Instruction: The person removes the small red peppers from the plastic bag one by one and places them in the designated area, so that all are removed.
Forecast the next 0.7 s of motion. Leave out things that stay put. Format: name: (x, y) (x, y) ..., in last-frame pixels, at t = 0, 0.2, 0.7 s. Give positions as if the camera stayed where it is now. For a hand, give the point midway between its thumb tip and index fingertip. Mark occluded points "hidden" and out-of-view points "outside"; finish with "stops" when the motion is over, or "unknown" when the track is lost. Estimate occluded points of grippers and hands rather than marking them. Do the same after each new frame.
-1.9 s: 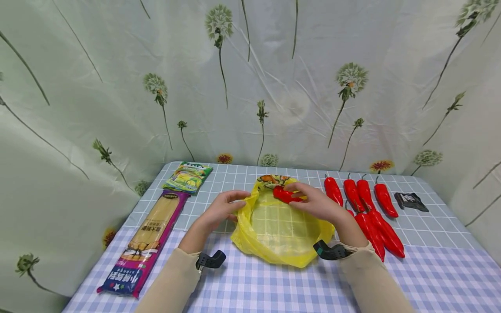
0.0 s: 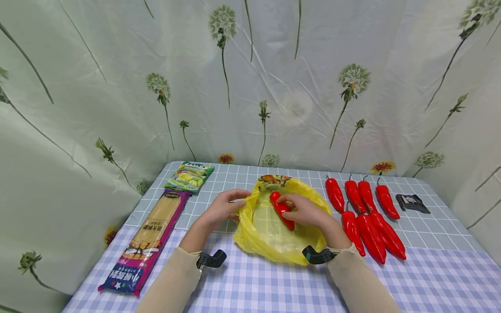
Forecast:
small red pepper: (282, 210) (281, 213) (282, 221)

